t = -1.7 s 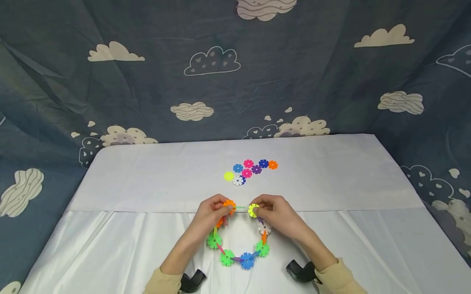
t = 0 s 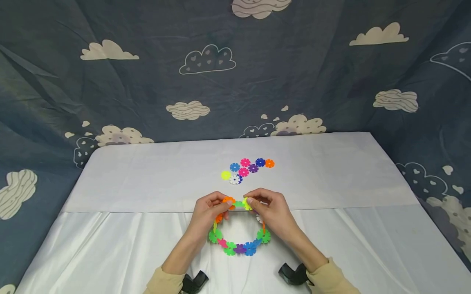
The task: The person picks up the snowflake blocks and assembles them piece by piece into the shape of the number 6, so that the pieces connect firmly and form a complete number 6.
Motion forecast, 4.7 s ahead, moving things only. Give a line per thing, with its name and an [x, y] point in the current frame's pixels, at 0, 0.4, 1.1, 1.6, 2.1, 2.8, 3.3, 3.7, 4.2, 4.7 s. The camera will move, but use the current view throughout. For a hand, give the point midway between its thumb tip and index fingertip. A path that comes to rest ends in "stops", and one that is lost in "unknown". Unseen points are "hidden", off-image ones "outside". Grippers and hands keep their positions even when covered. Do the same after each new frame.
multicolored ring of snowflake blocks: [239, 226] [241, 227] [227, 212] [213, 204] [214, 205] [217, 207] [219, 208] [224, 209] [231, 212] [232, 217]
pink snowflake block: [244, 171] [244, 171] [244, 171] [244, 171] [244, 171] [245, 173] [250, 178] [253, 178] [256, 188] [242, 200]
left hand: [238, 202] [240, 203] [227, 192] [213, 185] [213, 186] [215, 189] [220, 191] [224, 194] [235, 196] [238, 201]
right hand: [252, 199] [253, 198] [263, 186] [263, 181] [255, 177] [251, 174] [255, 179] [263, 179] [265, 186] [249, 194]

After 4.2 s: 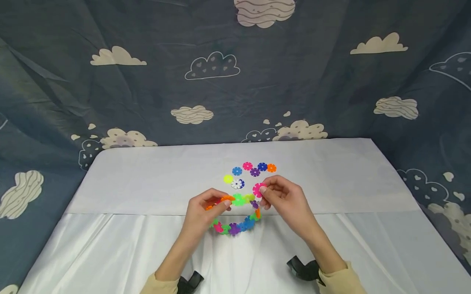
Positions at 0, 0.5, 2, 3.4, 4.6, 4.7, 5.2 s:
multicolored ring of snowflake blocks: [234, 215] [234, 219] [235, 219] [232, 225] [236, 225] stops
pink snowflake block: [259, 190] [246, 202] [244, 204] [230, 198] [235, 198] stops
white snowflake block: [236, 184] [236, 184] [236, 184] [236, 184] [242, 188] [244, 188] [258, 190]
left hand: [238, 199] [241, 203] [243, 209] [231, 200] [235, 201] stops
right hand: [268, 189] [252, 197] [250, 200] [257, 187] [250, 185] [252, 185] [265, 186]

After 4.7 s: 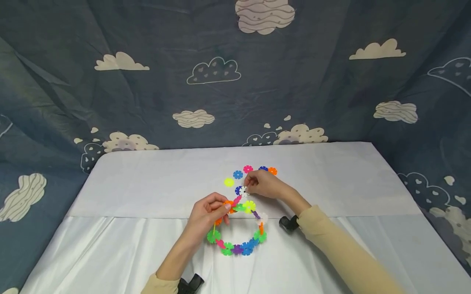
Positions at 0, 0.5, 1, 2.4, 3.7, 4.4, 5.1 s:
pink snowflake block: [236, 201] [237, 201] [235, 201] [243, 212] [217, 208] [217, 209] hidden
white snowflake block: [244, 191] [259, 193] [266, 202] [249, 205] [220, 197] [219, 199] [215, 196]
dark blue snowflake block: [238, 190] [238, 190] [238, 190] [238, 190] [238, 190] [240, 190] [252, 190]
left hand: [237, 204] [237, 204] [236, 204] [243, 213] [228, 200] stops
right hand: [252, 188] [265, 189] [271, 197] [254, 204] [250, 184] [246, 191] [257, 191]

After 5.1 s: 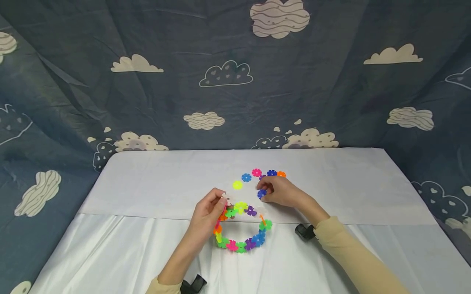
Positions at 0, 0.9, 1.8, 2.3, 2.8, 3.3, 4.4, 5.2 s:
multicolored ring of snowflake blocks: [242, 228] [247, 231] [254, 233] [254, 233] [255, 235] [255, 242] [240, 237] [239, 242]
white snowflake block: [226, 198] [239, 207] [256, 216] [257, 218] [259, 221] [249, 213] [231, 205] [229, 208]
dark blue snowflake block: [262, 194] [272, 196] [267, 211] [269, 215] [267, 220] [260, 210] [236, 196] [231, 198]
left hand: [236, 199] [249, 207] [263, 221] [264, 222] [265, 226] [259, 215] [241, 198] [234, 207]
right hand: [265, 195] [279, 193] [273, 205] [274, 209] [271, 214] [266, 202] [274, 190] [246, 182]

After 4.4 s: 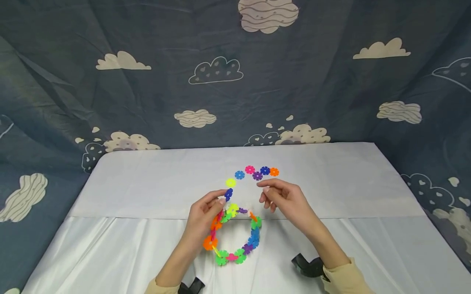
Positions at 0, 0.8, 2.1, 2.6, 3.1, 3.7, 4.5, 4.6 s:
multicolored ring of snowflake blocks: [233, 235] [233, 240] [238, 242] [243, 247] [242, 253] [245, 258] [240, 263] [239, 263]
pink snowflake block: hidden [220, 214] [226, 216] [233, 221] [233, 227] [235, 230] [224, 237] [223, 237]
white snowflake block: [224, 203] [221, 206] [231, 207] [239, 213] [238, 221] [242, 222] [227, 229] [227, 229]
dark blue snowflake block: [228, 194] [224, 196] [235, 198] [243, 203] [242, 209] [245, 212] [231, 219] [230, 219]
yellow snowflake block: [230, 183] [230, 183] [248, 189] [254, 195] [247, 201] [246, 203] [235, 209] [234, 209]
left hand: [233, 196] [227, 205] [238, 207] [245, 210] [245, 216] [248, 217] [243, 209] [241, 208]
right hand: [267, 187] [239, 180] [255, 188] [259, 191] [252, 197] [252, 198] [253, 202] [258, 199]

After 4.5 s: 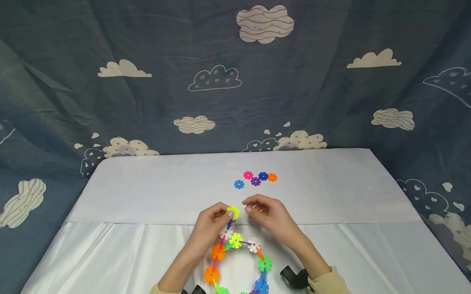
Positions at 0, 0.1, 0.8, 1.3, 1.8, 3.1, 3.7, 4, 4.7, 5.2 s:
multicolored ring of snowflake blocks: [238, 268] [238, 268] [237, 263] [245, 254] [242, 243] [238, 232] stops
pink snowflake block: [222, 242] [222, 242] [220, 235] [223, 229] [221, 223] [223, 228] stops
white snowflake block: [226, 234] [225, 234] [222, 226] [222, 218] [219, 213] [223, 220] [221, 219] [220, 219] hidden hidden
dark blue snowflake block: [230, 224] [228, 224] [224, 216] [221, 209] [217, 204] [224, 210] stops
yellow snowflake block: [233, 212] [232, 212] [226, 206] [219, 199] [214, 194] [222, 199] [224, 199] stops
orange snowflake block: [272, 177] [272, 177] [272, 177] [273, 179] [276, 180] [238, 190] [235, 192] [235, 191] [238, 194] [234, 197]
left hand: [242, 213] [240, 213] [233, 207] [228, 201] [223, 196] [231, 201] [233, 203] stops
right hand: [251, 206] [256, 203] [279, 174] [278, 179] [280, 181] [245, 186] [241, 188] [240, 188] [245, 189] [239, 190]

